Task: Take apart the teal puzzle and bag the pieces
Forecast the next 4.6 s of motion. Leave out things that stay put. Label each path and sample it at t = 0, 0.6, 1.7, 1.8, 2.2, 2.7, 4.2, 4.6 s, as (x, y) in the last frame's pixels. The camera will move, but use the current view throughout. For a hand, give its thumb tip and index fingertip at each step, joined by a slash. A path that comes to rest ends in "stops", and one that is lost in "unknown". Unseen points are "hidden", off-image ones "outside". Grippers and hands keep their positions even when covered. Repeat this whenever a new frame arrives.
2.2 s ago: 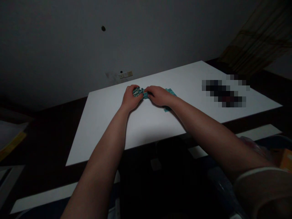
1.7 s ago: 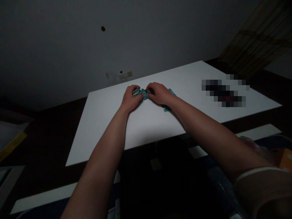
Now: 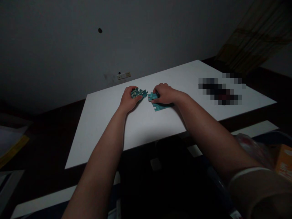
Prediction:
flat teal puzzle section: (160, 102) (160, 103) (160, 103) (160, 103) (161, 102) (155, 102) (151, 99) (150, 102)
right hand: (152, 102)/(154, 94) (151, 94)/(147, 90) (148, 95)/(143, 91) (146, 96)/(143, 92) (152, 103)/(149, 95) (155, 110)/(151, 98) (147, 95)/(145, 90) (146, 94)/(143, 88)

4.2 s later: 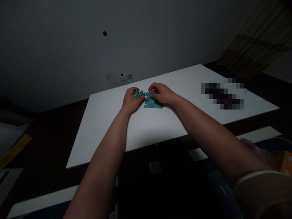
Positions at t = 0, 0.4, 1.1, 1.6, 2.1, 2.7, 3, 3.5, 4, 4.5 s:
flat teal puzzle section: (153, 101) (153, 104) (154, 97) (157, 96) (155, 99) (153, 104) (153, 104) (153, 104) (153, 101) (153, 97)
right hand: (150, 97)/(148, 92) (149, 95)/(146, 90) (150, 100)/(146, 96) (156, 94)/(158, 86) (153, 97)/(156, 89) (149, 99)/(146, 94) (150, 95)/(145, 93) (148, 96)/(147, 90) (151, 109)/(147, 100) (149, 103)/(149, 98)

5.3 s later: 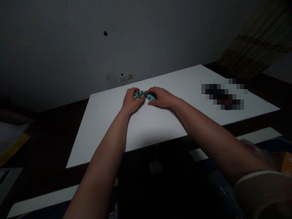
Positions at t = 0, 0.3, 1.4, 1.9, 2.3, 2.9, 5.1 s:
right hand: (149, 104)/(146, 96) (148, 104)/(146, 97) (148, 104)/(146, 97) (148, 105)/(146, 98) (148, 104)/(146, 95) (151, 96)/(146, 92) (291, 213)/(289, 213)

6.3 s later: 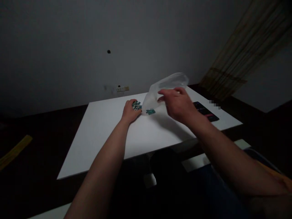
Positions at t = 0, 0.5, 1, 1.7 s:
stack of teal puzzle pieces: (136, 106) (128, 99) (143, 94) (136, 97)
clear plastic bag: (162, 91) (149, 95) (145, 88) (133, 104)
left hand: (140, 110)/(137, 102) (129, 97)/(126, 93) (146, 91)/(141, 87) (143, 97)/(142, 95)
right hand: (166, 100)/(158, 94) (148, 105)/(144, 107) (146, 102)/(143, 104) (144, 102)/(138, 104)

